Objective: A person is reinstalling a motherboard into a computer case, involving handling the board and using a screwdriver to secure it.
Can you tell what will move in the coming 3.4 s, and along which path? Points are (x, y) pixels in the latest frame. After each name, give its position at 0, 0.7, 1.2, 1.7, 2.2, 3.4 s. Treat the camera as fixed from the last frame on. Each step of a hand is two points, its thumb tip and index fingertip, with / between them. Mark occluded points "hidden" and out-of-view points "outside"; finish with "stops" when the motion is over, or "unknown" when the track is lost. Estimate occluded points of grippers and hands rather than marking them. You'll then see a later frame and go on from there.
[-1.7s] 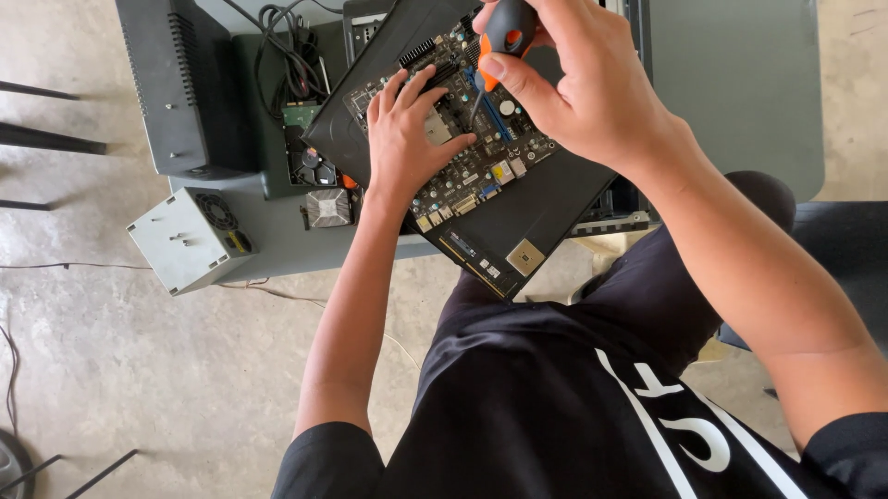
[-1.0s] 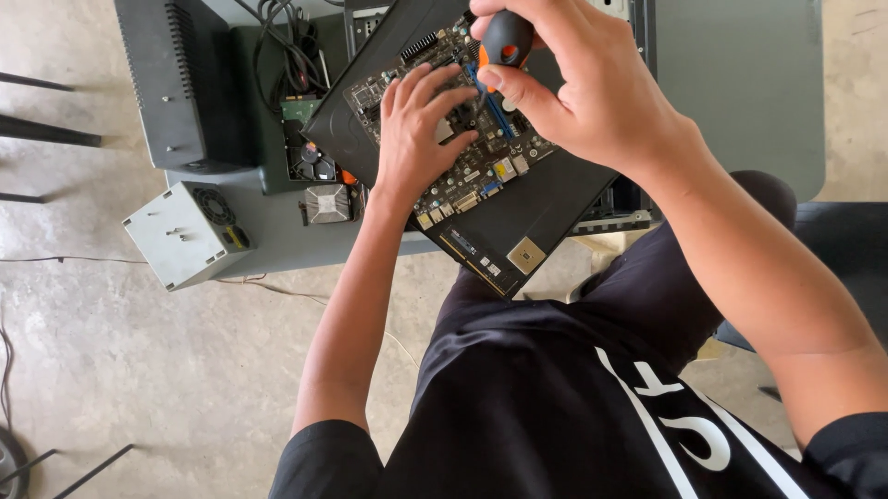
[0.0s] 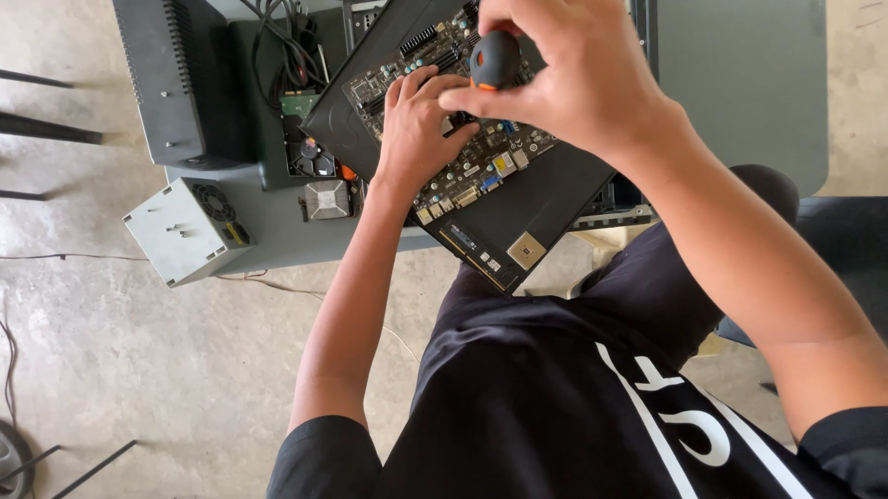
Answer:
orange and black screwdriver: (491, 67) (489, 41) (480, 48) (495, 44) (499, 44) (494, 60)
left hand: (469, 131)/(465, 93) (477, 95)/(471, 50) (497, 114)/(481, 51) (461, 132)/(448, 81) (470, 129)/(457, 87) (454, 136)/(442, 74)
right hand: (444, 98)/(493, 44) (457, 71)/(513, 14) (455, 77)/(468, 33) (457, 68)/(466, 40) (455, 64)/(470, 45) (488, 91)/(504, 25)

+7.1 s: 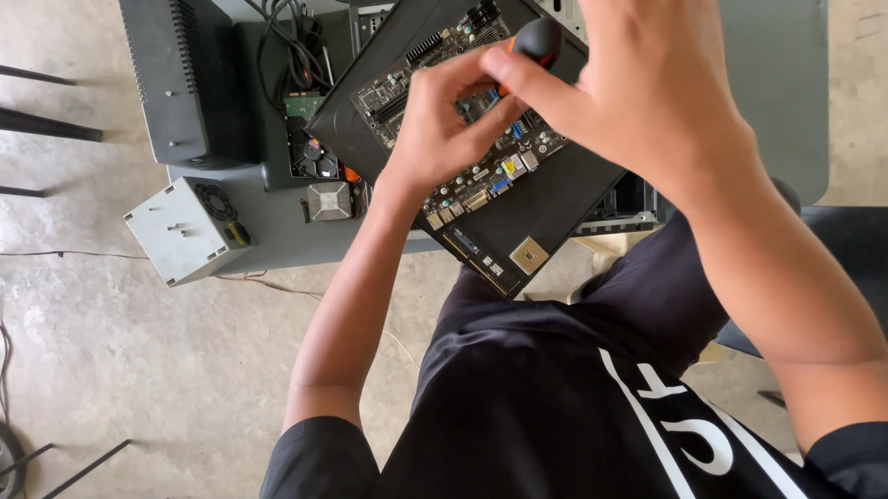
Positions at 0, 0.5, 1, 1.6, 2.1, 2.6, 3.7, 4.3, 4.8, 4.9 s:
orange and black screwdriver: (524, 58) (491, 31) (485, 46) (482, 60) (493, 52) hidden (668, 132) stops
left hand: (517, 104)/(525, 56) (499, 84)/(490, 46) (505, 80)/(497, 50) (474, 142)/(459, 79) (473, 138)/(459, 73) (380, 197)/(359, 173) (419, 169)/(388, 136) (438, 148)/(377, 106) stops

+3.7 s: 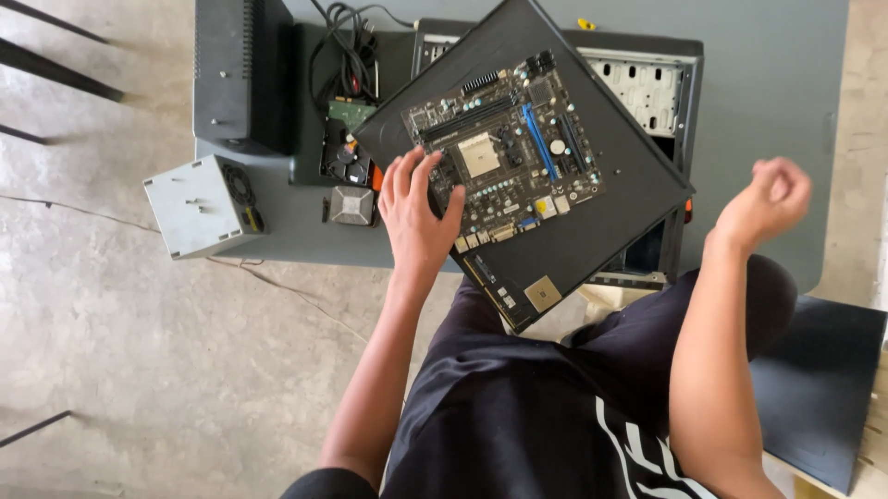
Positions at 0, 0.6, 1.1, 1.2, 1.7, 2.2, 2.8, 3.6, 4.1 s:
motherboard: (502, 152) (502, 152) (502, 152) (502, 152) (502, 152) (492, 152) (466, 156) (382, 145) (368, 165)
black vented case side panel: (523, 161) (523, 161) (523, 161) (523, 161) (523, 161) (523, 161) (523, 161) (544, 172) (550, 172)
left hand: (460, 188)/(438, 153) (477, 173)/(429, 124) (478, 172)/(429, 124) (478, 172)/(429, 124) (456, 194)/(399, 162) (460, 167)/(419, 161) (395, 159)/(416, 166) (305, 179)/(332, 174) (307, 214)/(317, 189)
right hand: (759, 167)/(769, 164) (502, 171)/(500, 160) (494, 181)/(492, 166) (494, 180)/(495, 167) (583, 171)/(602, 149) (562, 176)/(585, 166) (619, 177)/(624, 161) (643, 144)/(658, 128) (669, 129)/(667, 147)

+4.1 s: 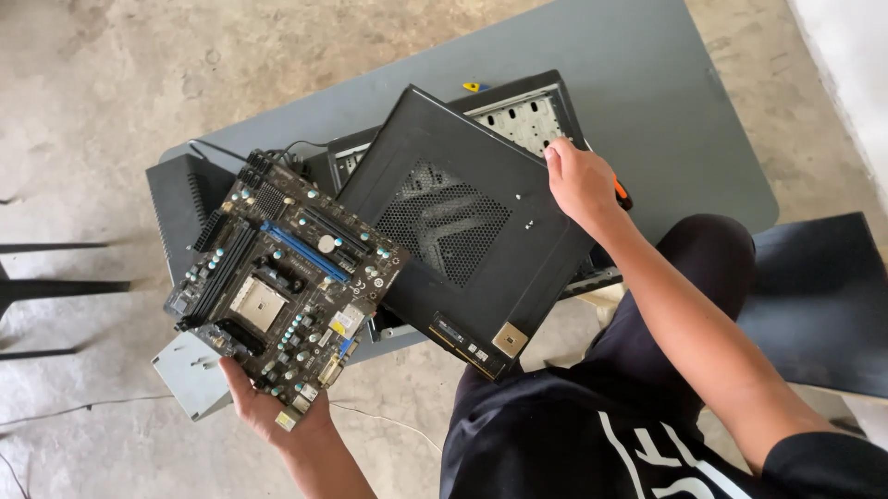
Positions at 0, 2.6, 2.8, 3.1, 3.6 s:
motherboard: (284, 288) hidden (306, 247) (355, 232) (360, 254)
black vented case side panel: (458, 230) (654, 140) (637, 145) (659, 125) (659, 125)
right hand: (551, 152)/(559, 167) (726, 154)/(737, 155) (704, 165)/(725, 157) (685, 137)/(690, 130) (511, 227)/(508, 231)

